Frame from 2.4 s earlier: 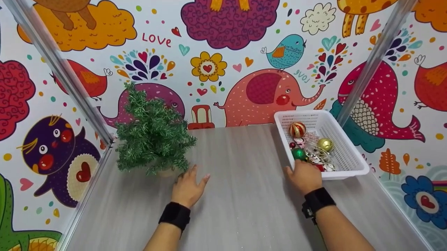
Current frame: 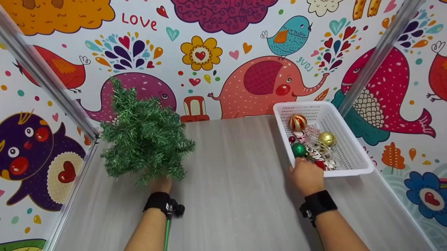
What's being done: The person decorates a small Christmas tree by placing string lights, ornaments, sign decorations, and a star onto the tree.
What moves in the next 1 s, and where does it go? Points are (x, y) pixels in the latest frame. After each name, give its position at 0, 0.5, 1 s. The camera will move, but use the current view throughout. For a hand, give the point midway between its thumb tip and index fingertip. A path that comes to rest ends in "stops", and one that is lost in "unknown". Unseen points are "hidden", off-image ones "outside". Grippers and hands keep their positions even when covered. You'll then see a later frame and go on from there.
small green Christmas tree: (145, 138) (153, 144) (161, 149)
white plastic basket of ornaments: (322, 138) (319, 142) (312, 144)
left hand: (164, 174) (169, 179) (177, 188)
right hand: (295, 170) (289, 173) (282, 176)

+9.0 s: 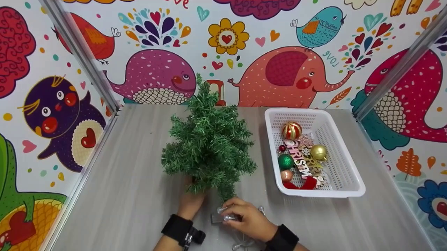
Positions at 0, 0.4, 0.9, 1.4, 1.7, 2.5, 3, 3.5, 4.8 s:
clear string lights with battery box: (236, 223) (237, 226) (235, 223) (239, 224) (243, 219) (270, 199) (275, 194) (279, 203) (274, 223)
left hand: (200, 185) (204, 195) (220, 211) (229, 224) (223, 220) (183, 203) (166, 200) (162, 200) (149, 208)
right hand: (223, 223) (222, 224) (229, 221) (240, 229) (251, 225) (326, 197) (374, 193) (395, 201) unknown

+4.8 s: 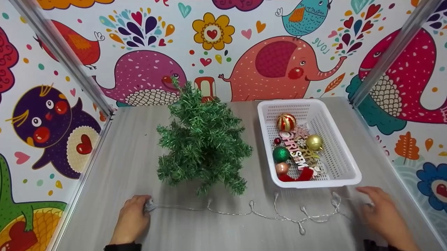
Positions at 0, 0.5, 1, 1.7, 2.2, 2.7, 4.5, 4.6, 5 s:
clear string lights with battery box: (272, 216) (271, 217) (271, 212) (271, 198) (287, 206) (285, 207) (299, 208) (299, 209) (295, 207)
left hand: (147, 209) (146, 209) (146, 209) (163, 207) (199, 219) (159, 195) unknown

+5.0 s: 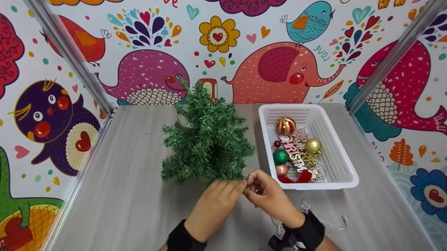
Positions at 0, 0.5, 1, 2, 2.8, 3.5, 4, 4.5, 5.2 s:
clear string lights with battery box: (297, 208) (270, 191) (290, 187) (295, 194) (281, 194) (300, 185) (275, 142) (257, 115) (238, 99)
left hand: (239, 193) (228, 192) (227, 192) (228, 192) (231, 192) (231, 193) (229, 189) (229, 190) (145, 99)
right hand: (245, 193) (272, 200) (313, 190) (341, 184) (288, 204) (307, 171) (298, 120) (268, 96) (239, 82)

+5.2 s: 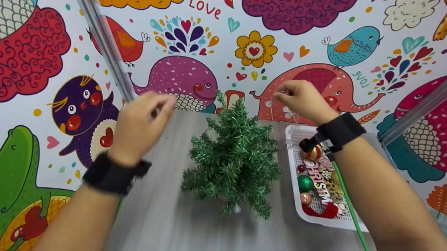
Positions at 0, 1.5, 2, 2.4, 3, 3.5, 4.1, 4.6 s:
clear string lights with battery box: (271, 119) (247, 107) (250, 111) (254, 110) (258, 98) (243, 95) (215, 75) (198, 136)
left hand: (182, 110) (215, 115) (204, 124) (198, 123) (192, 113) (193, 110) (176, 94) (167, 117)
right hand: (274, 102) (256, 111) (270, 100) (287, 88) (280, 84) (276, 75) (270, 68) (244, 165)

